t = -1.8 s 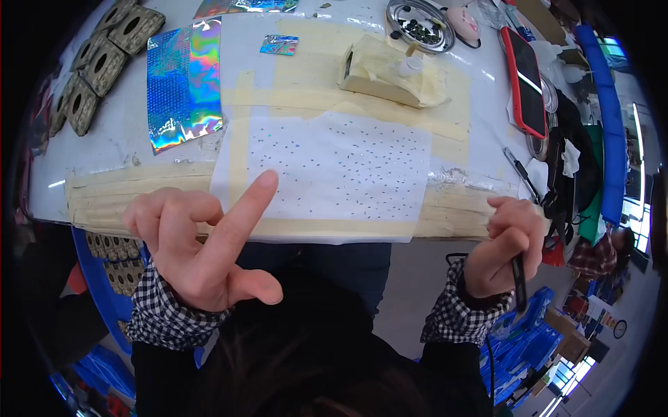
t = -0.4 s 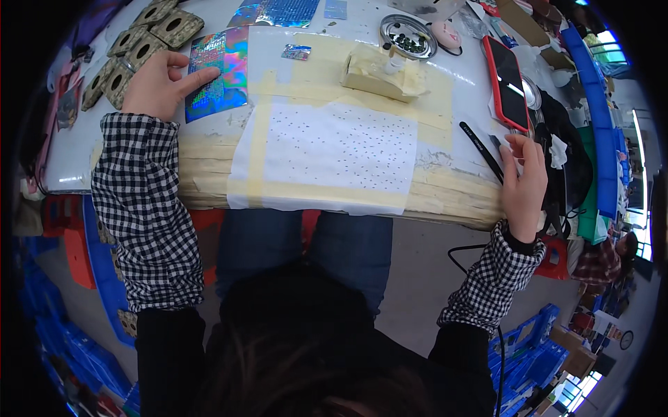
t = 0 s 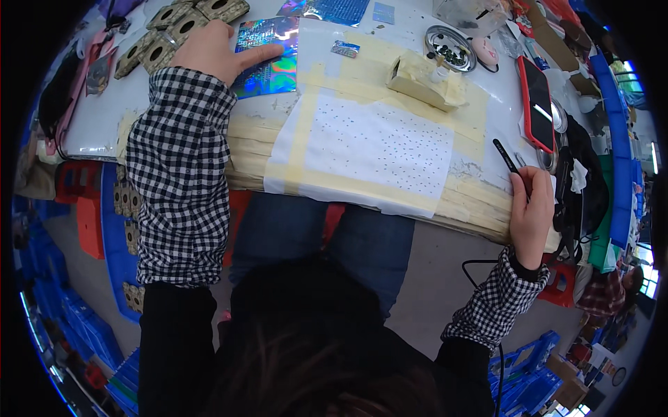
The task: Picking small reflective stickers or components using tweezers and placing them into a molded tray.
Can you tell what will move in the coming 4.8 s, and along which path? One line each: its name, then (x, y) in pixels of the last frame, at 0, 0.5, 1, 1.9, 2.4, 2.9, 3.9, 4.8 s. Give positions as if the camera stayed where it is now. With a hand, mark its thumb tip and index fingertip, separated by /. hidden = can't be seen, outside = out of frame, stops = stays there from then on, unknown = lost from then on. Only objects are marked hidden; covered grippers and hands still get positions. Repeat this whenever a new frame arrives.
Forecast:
holographic sticker sheet: (266, 57) (274, 24) (360, 33) (404, 48) (378, 30) (373, 25) (377, 35) (377, 36)
black tweezers: (514, 170) (550, 218) (570, 142) (504, 91) (436, 118) (428, 116) (461, 88) (465, 96)
left hand: (277, 51)/(228, 32) (271, 28)/(270, 18) (336, 16)/(357, 25) (367, 66)/(384, 52) (352, 44)/(361, 27) (353, 48)/(363, 26) (358, 54)/(368, 26) (358, 63)/(359, 31)
right hand: (519, 176)/(527, 176) (545, 186)/(548, 184) (565, 94)/(535, 100) (443, 41)/(477, 52) (372, 167)/(413, 70) (362, 126)/(395, 65) (400, 86)/(408, 57) (396, 82)/(408, 62)

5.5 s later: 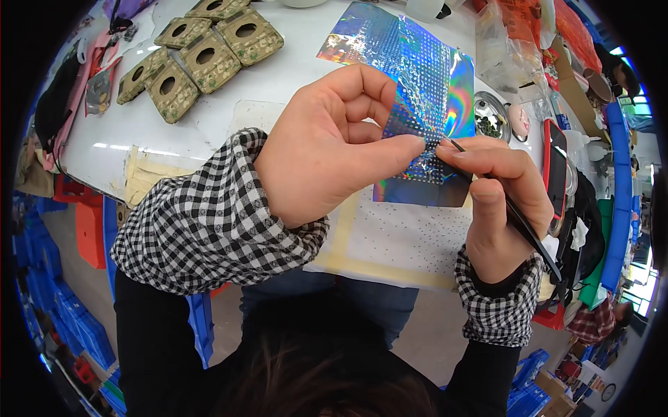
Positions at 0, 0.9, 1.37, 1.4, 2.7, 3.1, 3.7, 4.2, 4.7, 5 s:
black tweezers: (508, 206) (511, 208) (514, 210) (516, 209) (520, 178) stops
left hand: (407, 149)/(409, 102) (408, 148)/(410, 106) (410, 145)/(412, 99) (411, 145)/(413, 98) (423, 150)/(422, 103) (423, 152)/(423, 106) (427, 156)/(430, 106) (427, 159)/(432, 105) (426, 156)/(429, 104) (428, 153)/(432, 99)
right hand: (453, 184)/(459, 157) (478, 176)/(460, 156) (494, 183)/(465, 156) (500, 185)/(468, 156) (500, 171)/(460, 157) (479, 168)/(465, 153) (485, 168)/(464, 155) (488, 164)/(464, 159) (507, 164)/(464, 163) (505, 157)/(473, 151)

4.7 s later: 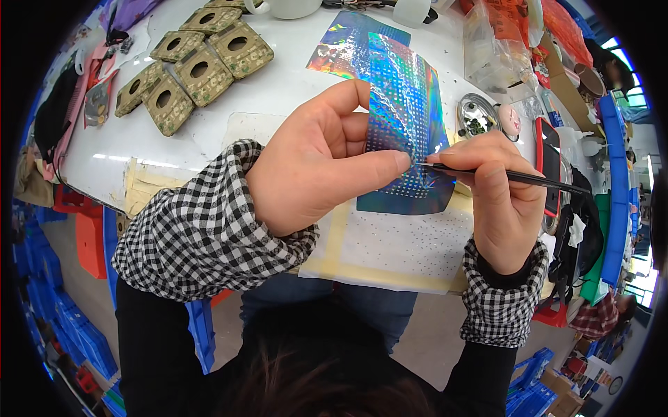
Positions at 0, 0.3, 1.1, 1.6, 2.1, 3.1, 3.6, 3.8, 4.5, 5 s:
holographic sticker sheet: (405, 125) (411, 128) (403, 132) (403, 132) (404, 132) (403, 133) (405, 133) (404, 134) (403, 134) (412, 138)
black tweezers: (505, 175) (509, 172) (503, 173) (502, 172) (503, 170) (502, 170) (503, 168) (502, 169) (503, 173) (501, 215)
right hand: (489, 163)/(449, 164) (488, 156)/(457, 152) (470, 161)/(447, 157) (469, 162)/(446, 157) (472, 160)/(445, 158) (477, 157)/(445, 163) (483, 155)/(450, 157) (478, 157)/(448, 159) (472, 163)/(446, 159) (447, 217)/(443, 171)

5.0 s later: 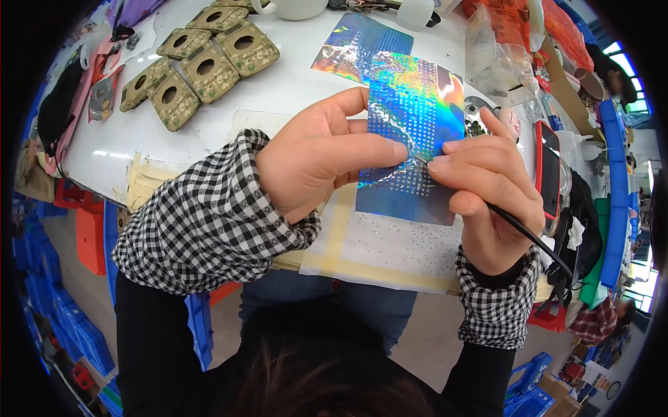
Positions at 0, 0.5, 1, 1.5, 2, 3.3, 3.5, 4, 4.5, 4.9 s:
holographic sticker sheet: (412, 136) (410, 141) (408, 134) (401, 116) (370, 76) (408, 103) (416, 105) (420, 110) (426, 135) (435, 136)
black tweezers: (499, 212) (498, 214) (502, 195) (506, 187) (431, 198) (402, 356) (421, 356) (477, 331) (521, 187) (510, 184)
left hand: (402, 152)/(412, 109) (400, 147)/(411, 107) (400, 144)/(407, 102) (396, 127)/(395, 85) (363, 62)/(361, 41) (397, 103)/(398, 66) (399, 127)/(415, 78) (406, 139)/(423, 118) (409, 162)/(425, 143) (402, 148)/(409, 137)
right hand: (445, 212)/(442, 169) (450, 224)/(442, 174) (479, 199)/(446, 178) (480, 178)/(453, 165) (378, 218)/(380, 216) outside/(385, 366) outside/(392, 376) outside/(428, 330) (513, 192)/(484, 143) (507, 183)/(471, 144)

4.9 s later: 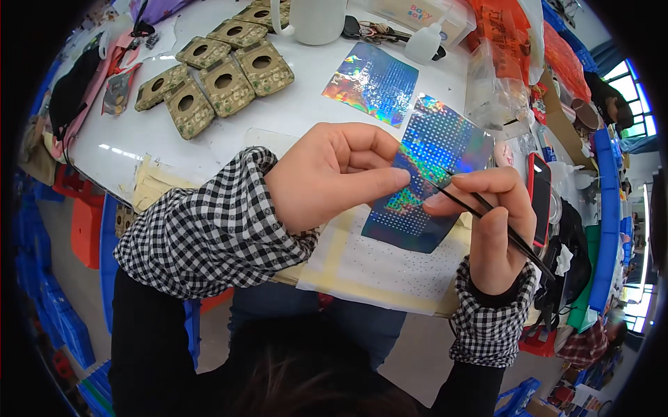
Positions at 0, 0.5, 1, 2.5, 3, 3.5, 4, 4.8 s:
holographic sticker sheet: (430, 172) (426, 215) (402, 223) (410, 212) (406, 211) (404, 212) (403, 210) (422, 174)
black tweezers: (494, 217) (507, 216) (502, 213) (491, 194) (487, 196) (486, 200) (486, 205) (520, 231)
left hand: (400, 181)/(407, 170) (405, 205)/(405, 202) (403, 196)/(409, 190) (405, 192)/(409, 182) (405, 190)/(405, 180) (402, 188)/(406, 182) (400, 190)/(402, 182) (394, 170)/(397, 159)
right hand: (491, 216)/(462, 180) (502, 215)/(487, 168) (476, 216)/(468, 184) (493, 178)/(453, 170) (487, 183)/(447, 177) (482, 189)/(446, 178) (474, 193)/(445, 181) (518, 229)/(507, 162)

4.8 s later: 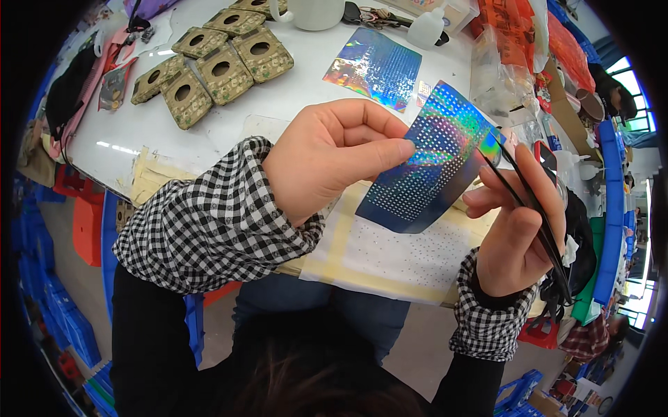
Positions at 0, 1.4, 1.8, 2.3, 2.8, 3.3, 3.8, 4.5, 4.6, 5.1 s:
holographic sticker sheet: (430, 158) (423, 104) (429, 126) (430, 122) (428, 121) (427, 129) (428, 127) stops
black tweezers: (532, 217) (491, 208) (496, 204) (488, 213) (490, 212) stops
left hand: (401, 153)/(403, 143) (395, 120)/(408, 113) (406, 154)/(413, 138) (409, 152)/(415, 136) (408, 160)/(410, 141) (409, 162)/(411, 136) (413, 165)/(414, 115) (413, 159)/(408, 118) (416, 156)/(409, 117) (409, 161)/(408, 103)
right hand: (531, 215)/(517, 146) (478, 222)/(451, 154) (530, 224)/(454, 143) (442, 204)/(452, 164) (447, 195)/(450, 173) (446, 196)/(446, 174) unknown

